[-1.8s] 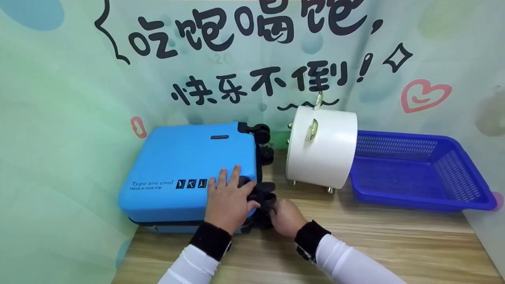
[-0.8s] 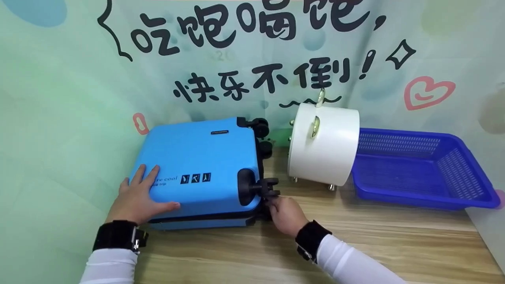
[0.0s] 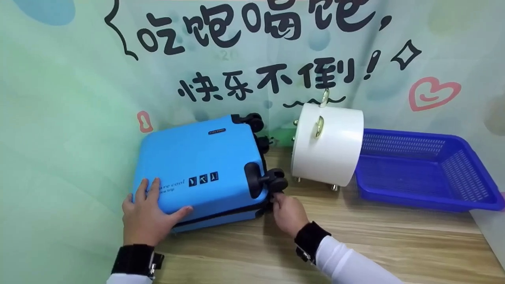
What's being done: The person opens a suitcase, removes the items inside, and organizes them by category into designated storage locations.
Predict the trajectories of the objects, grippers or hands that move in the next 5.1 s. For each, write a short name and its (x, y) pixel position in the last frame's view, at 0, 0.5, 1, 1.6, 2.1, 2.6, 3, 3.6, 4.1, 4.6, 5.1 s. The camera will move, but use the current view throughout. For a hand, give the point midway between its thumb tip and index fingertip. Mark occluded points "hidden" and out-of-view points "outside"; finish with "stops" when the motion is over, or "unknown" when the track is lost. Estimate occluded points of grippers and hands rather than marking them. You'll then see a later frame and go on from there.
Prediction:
blue hard-shell suitcase: (201, 170) (202, 171) (203, 170) (202, 170) (201, 171) (201, 171) (201, 172) (200, 171) (197, 167) (189, 164) (190, 166)
left hand: (172, 186) (176, 189) (177, 187) (177, 187) (177, 187) (177, 187) (177, 187) (177, 188) (168, 180) (211, 173) (228, 183)
right hand: (271, 195) (272, 191) (266, 199) (254, 205) (261, 195) (276, 163) (275, 164) (272, 165) (265, 174) (243, 196) (259, 157)

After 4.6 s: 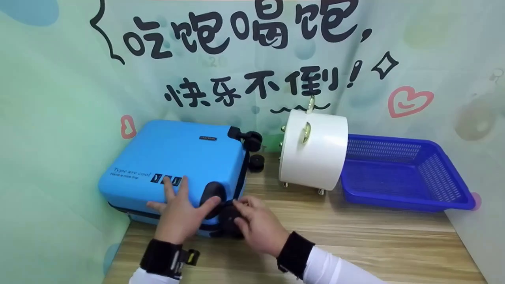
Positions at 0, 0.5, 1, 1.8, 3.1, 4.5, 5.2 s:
blue hard-shell suitcase: (178, 171) (178, 173) (179, 173) (200, 177) (217, 171) (205, 165) (186, 163)
left hand: (200, 180) (217, 190) (218, 209) (184, 215) (230, 194) (202, 141) (95, 125)
right hand: (232, 202) (248, 163) (249, 145) (260, 180) (265, 207) (255, 214) (257, 213)

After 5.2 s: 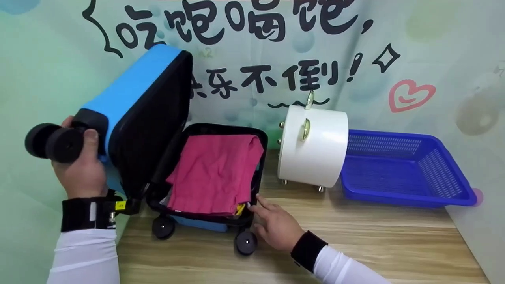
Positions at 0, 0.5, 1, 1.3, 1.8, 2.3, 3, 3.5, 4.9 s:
blue hard-shell suitcase: (178, 158) (170, 154) (169, 155) stops
white drawer organizer with gold ears: (313, 146) (313, 146) (313, 146) (313, 146) (313, 146) (313, 146) (318, 148) (309, 151) (309, 165)
left hand: (83, 117) (53, 130) unknown
right hand: (251, 210) (250, 210) (251, 210) (251, 210) (268, 178) (302, 123) (312, 129) (318, 133) (329, 144)

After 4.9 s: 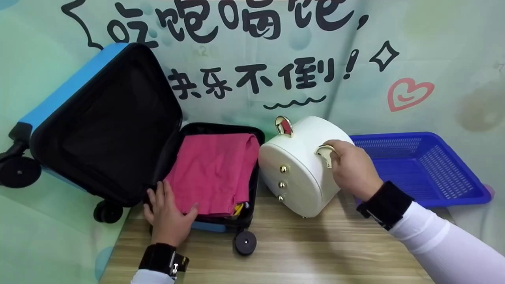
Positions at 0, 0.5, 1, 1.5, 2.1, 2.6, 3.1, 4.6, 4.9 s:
white drawer organizer with gold ears: (306, 166) (308, 163) (310, 147) (307, 145) (308, 145) (310, 145) stops
left hand: (181, 186) (182, 186) (188, 181) (196, 178) (202, 177) unknown
right hand: (327, 144) (336, 135) (337, 115) (327, 134) (308, 147) (308, 156) (312, 176) (315, 191) (317, 193)

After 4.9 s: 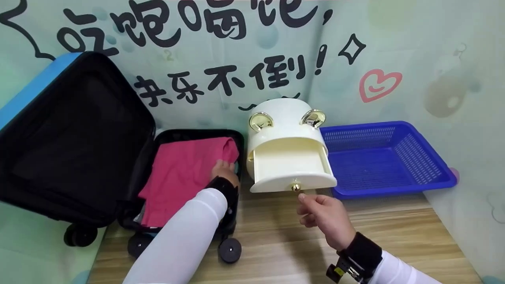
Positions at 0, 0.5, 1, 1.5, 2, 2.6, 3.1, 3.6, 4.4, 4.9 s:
round dark blue compact: hidden hidden hidden (234, 173) (266, 152) (286, 164) (284, 165) (282, 164) (278, 153) hidden
left hand: (232, 178) (232, 176) (230, 183) (232, 169) (268, 147) (283, 157) (280, 156) (282, 154) (233, 149) (219, 162)
right hand: (297, 193) (295, 195) (295, 198) (292, 197) (293, 189) (293, 187) (293, 188) (292, 189) (289, 174) (285, 154)

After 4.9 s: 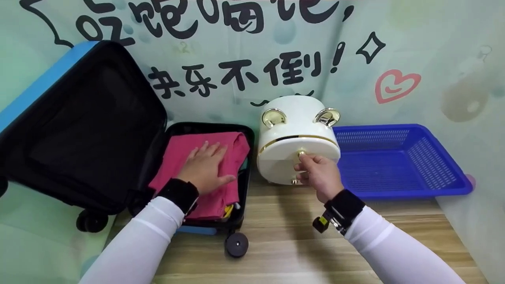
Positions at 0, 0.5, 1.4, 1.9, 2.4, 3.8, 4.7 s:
right hand: (297, 152) (297, 154) (291, 168) (294, 181) (295, 188) (297, 197) (296, 196)

